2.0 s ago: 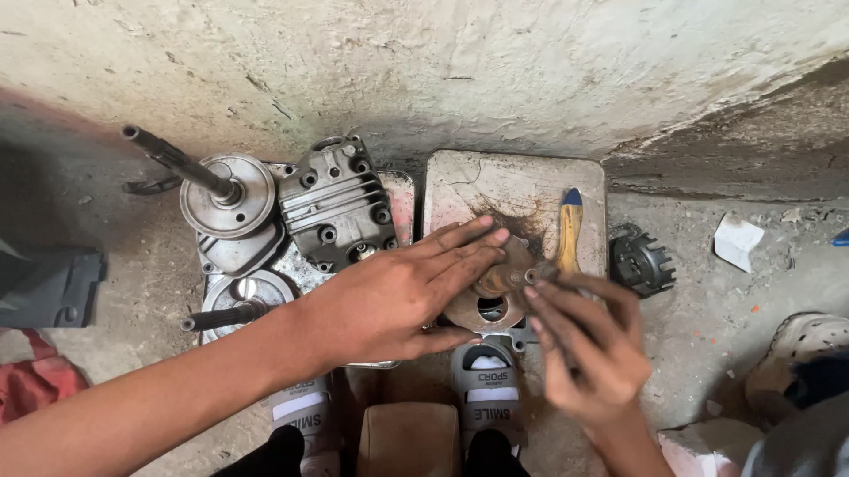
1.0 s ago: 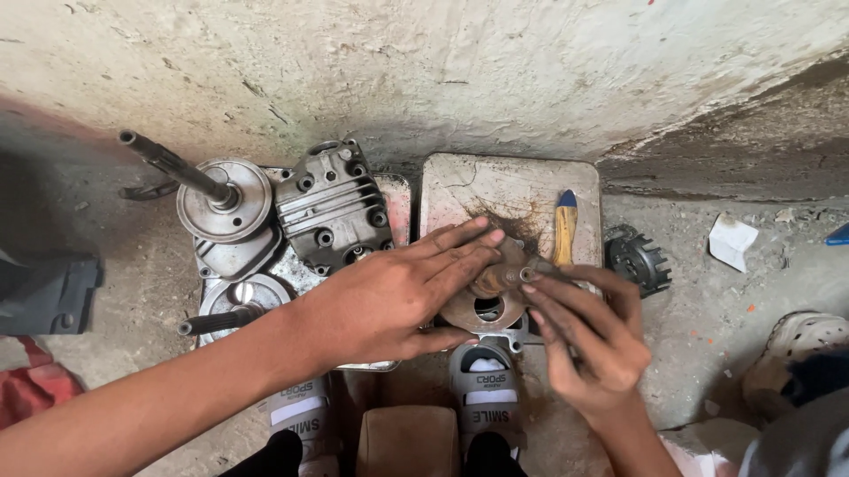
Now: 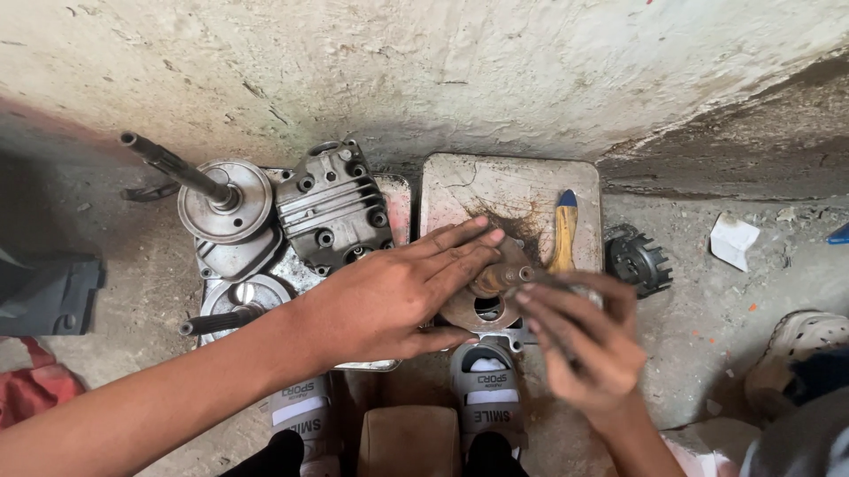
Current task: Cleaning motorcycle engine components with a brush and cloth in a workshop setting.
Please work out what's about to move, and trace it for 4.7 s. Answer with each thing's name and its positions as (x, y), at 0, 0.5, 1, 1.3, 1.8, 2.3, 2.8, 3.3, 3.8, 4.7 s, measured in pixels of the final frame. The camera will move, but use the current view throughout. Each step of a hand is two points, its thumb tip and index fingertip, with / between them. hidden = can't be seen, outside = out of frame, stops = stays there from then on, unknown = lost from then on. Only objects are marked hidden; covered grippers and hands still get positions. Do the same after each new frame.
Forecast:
folded grey sandpaper piece: (543, 286) (517, 303) (504, 312) (494, 322) (514, 302) (520, 300) (501, 318) (542, 275) (508, 311) (538, 287)
right hand: (534, 313)/(525, 296) (525, 327)/(517, 309) (517, 337)/(505, 315) (501, 358)/(494, 336) (526, 319)/(520, 307) (531, 320)/(523, 305) (513, 341)/(503, 325) (539, 308)/(535, 283) (507, 340)/(507, 320) (525, 312)/(525, 295)

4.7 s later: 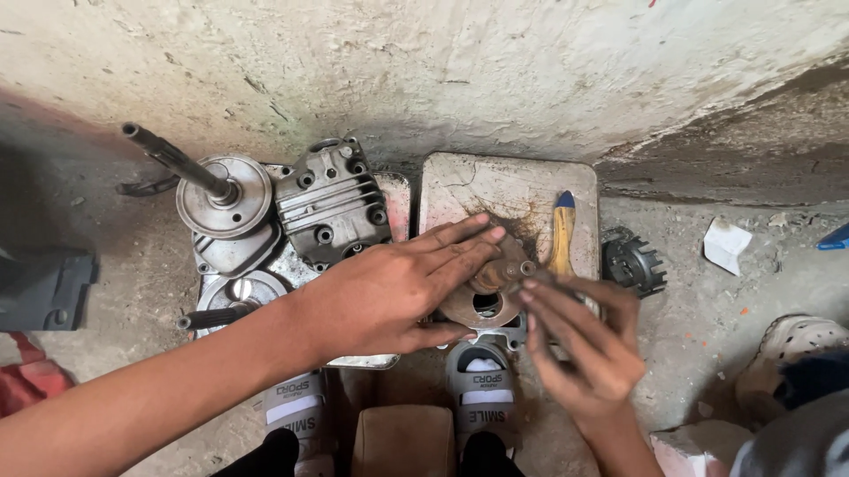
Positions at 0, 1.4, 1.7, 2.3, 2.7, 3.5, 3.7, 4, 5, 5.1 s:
folded grey sandpaper piece: (541, 288) (543, 298) (538, 314) (506, 318) (498, 323) (534, 291) (511, 313) (544, 275) (520, 302) (543, 274)
right hand: (528, 312)/(529, 295) (514, 334)/(527, 294) (520, 326)/(527, 301) (492, 346)/(504, 329) (487, 345)/(494, 329) (522, 313)/(530, 309) (502, 340)/(508, 331) (529, 300)/(535, 292) (517, 325)/(521, 317) (529, 302)/(534, 289)

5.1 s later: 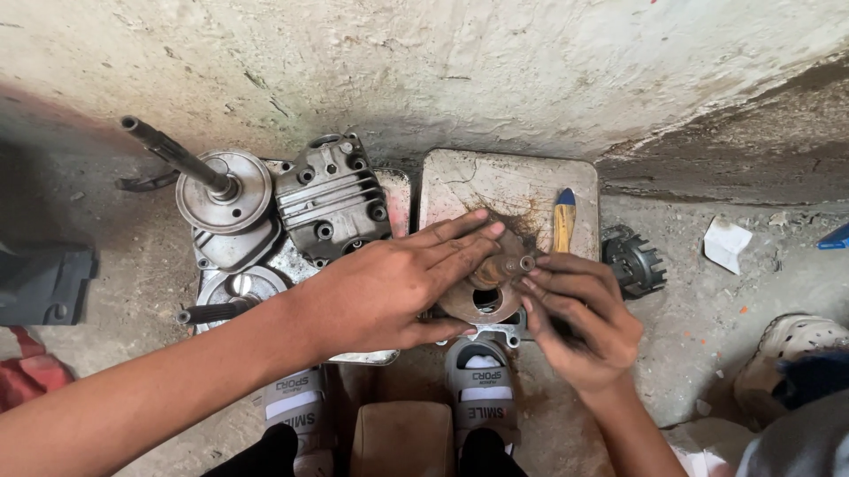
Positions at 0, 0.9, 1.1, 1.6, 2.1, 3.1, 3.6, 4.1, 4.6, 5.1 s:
folded grey sandpaper piece: (539, 269) (506, 305) (538, 272) (513, 302) (508, 302) (496, 310) (512, 295) (526, 283) (496, 311) (534, 276)
right hand: (525, 297)/(530, 284) (502, 320)/(509, 313) (521, 295)/(528, 286) (510, 322)/(512, 317) (505, 322)/(507, 314) (488, 337)/(495, 326) (509, 308)/(515, 307) (518, 302)/(523, 300) (493, 335)/(497, 325) (516, 301)/(522, 296)

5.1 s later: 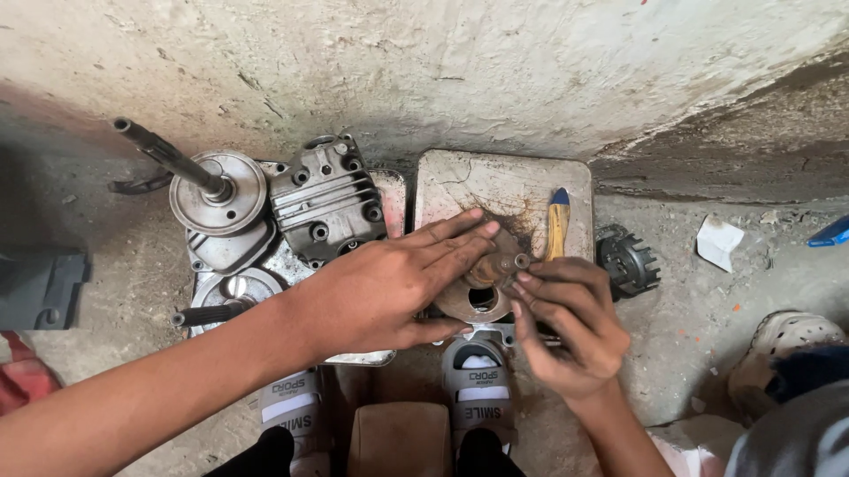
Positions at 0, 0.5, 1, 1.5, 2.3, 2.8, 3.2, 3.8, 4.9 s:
folded grey sandpaper piece: (533, 274) (497, 308) (514, 293) (522, 286) (508, 304) (510, 300) (516, 292) (510, 300) (524, 290)
right hand: (515, 299)/(521, 295) (492, 333)/(497, 323) (510, 307)/(519, 305) (516, 301)/(522, 302) (499, 324)/(502, 316) (505, 321)/(510, 317) (511, 311)/(518, 303) (502, 317)/(508, 313) (514, 312)/(520, 307)

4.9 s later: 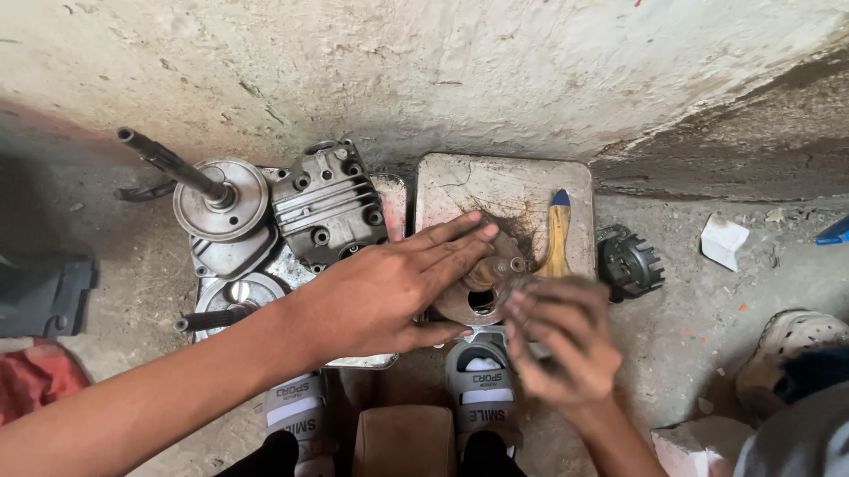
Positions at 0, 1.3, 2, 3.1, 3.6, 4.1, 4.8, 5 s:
folded grey sandpaper piece: (519, 293) (528, 278) (515, 294) (520, 284) (492, 312) (502, 302) (498, 304) (510, 288)
right hand: (508, 315)/(514, 310) (512, 295)/(520, 294) (511, 313)/(517, 311) (507, 302)/(514, 296) (485, 338)/(493, 330) (500, 327)/(504, 320) (492, 331)/(496, 321) (507, 304)/(512, 299)

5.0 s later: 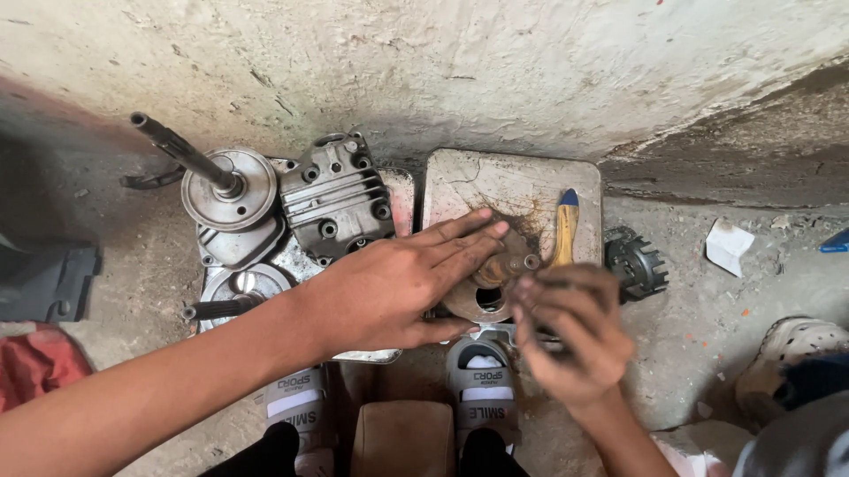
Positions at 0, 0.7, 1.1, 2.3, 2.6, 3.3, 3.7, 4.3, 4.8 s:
folded grey sandpaper piece: (521, 288) (531, 284) (515, 301) (505, 316) (518, 302) (553, 252) (577, 251) (545, 277) (546, 271)
left hand: (463, 334)/(493, 226) (464, 334)/(496, 227) (464, 337)/(496, 228) (464, 337)/(494, 233) (463, 338)/(497, 231) (466, 336)/(497, 229) (464, 336)/(500, 231) (471, 356)/(502, 229) (459, 344)/(504, 246)
right hand: (517, 303)/(522, 299) (521, 303)/(527, 304) (513, 322)/(518, 319) (501, 345)/(506, 333) (516, 325)/(519, 319) (548, 275)/(552, 265) (578, 268)/(581, 260) (536, 304)/(541, 291) (531, 304)/(539, 289)

